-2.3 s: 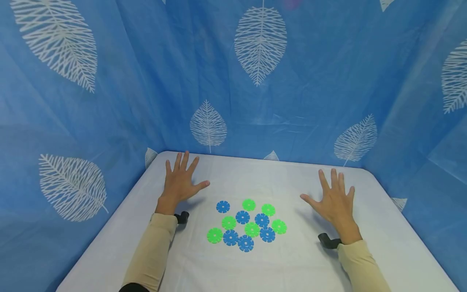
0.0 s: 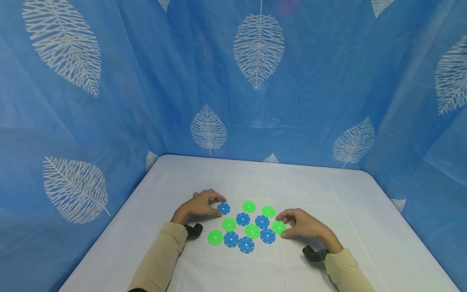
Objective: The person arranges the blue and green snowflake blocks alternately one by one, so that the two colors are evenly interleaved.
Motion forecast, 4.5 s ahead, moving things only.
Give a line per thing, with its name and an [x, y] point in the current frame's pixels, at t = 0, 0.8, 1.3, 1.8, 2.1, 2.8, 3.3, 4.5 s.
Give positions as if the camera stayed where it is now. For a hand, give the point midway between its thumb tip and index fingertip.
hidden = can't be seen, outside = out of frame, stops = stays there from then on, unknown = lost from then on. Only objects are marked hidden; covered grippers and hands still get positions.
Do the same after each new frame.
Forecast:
blue snowflake block: [224, 208] [224, 209] [223, 209] [224, 209] [223, 210] [223, 201] [216, 190] [200, 189]
left hand: [224, 209] [225, 211] [225, 210] [225, 211] [225, 212] [225, 203] [217, 192] [201, 189]

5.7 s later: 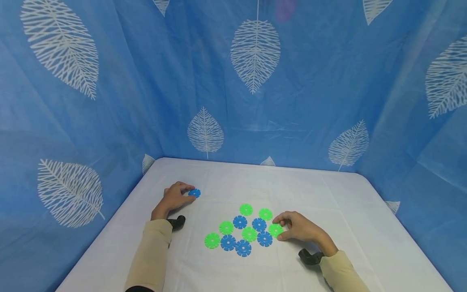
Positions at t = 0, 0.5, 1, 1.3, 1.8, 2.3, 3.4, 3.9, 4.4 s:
green snowflake block: [276, 230] [276, 230] [277, 231] [280, 231] [262, 208] [240, 189] [213, 190] [207, 196] [206, 196]
right hand: [277, 232] [278, 232] [278, 234] [282, 233] [264, 212] [241, 192] [213, 191] [208, 197] [207, 198]

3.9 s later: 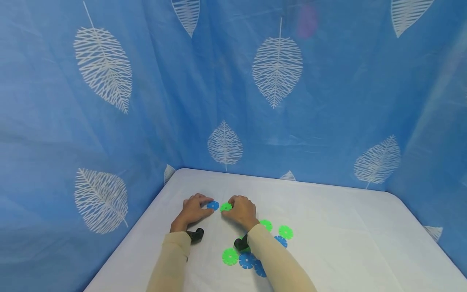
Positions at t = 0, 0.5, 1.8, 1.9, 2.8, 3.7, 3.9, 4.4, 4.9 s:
right hand: [227, 209] [226, 209] [235, 191] [237, 190] [266, 191] [287, 236] [290, 244] [286, 257] [285, 260]

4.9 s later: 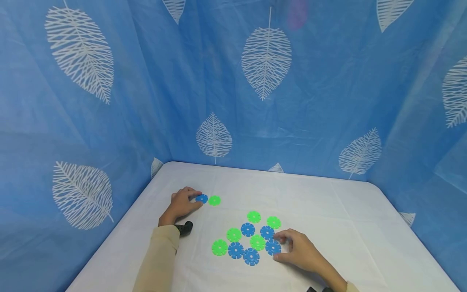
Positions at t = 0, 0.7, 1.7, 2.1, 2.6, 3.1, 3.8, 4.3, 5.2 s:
blue snowflake block: [273, 247] [273, 247] [273, 248] [273, 250] [273, 251] [274, 251] [275, 243] [280, 221] [260, 192]
right hand: [275, 249] [275, 250] [275, 251] [275, 253] [275, 255] [277, 254] [278, 246] [284, 225] [263, 196]

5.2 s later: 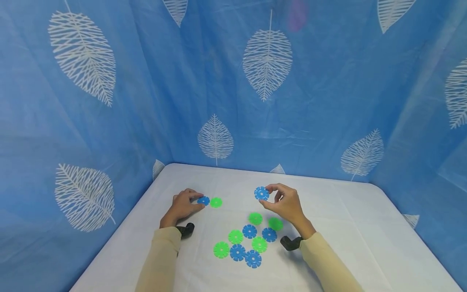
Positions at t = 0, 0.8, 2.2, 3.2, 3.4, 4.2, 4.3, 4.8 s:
blue snowflake block: [261, 193] [244, 188] [231, 202] stops
right hand: [265, 197] [247, 190] [233, 205] [231, 207] [231, 206] [237, 198] [240, 196] [259, 192]

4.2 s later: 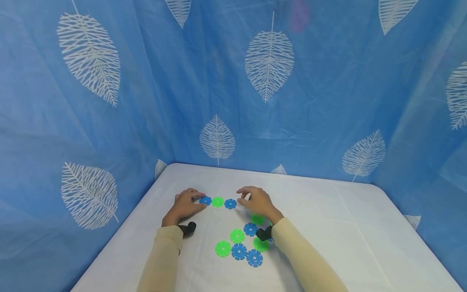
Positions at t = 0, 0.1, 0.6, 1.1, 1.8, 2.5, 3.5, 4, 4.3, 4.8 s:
right hand: [239, 198] [242, 196] [260, 191] [271, 189] [282, 199] [282, 209] [277, 221] [278, 225] stops

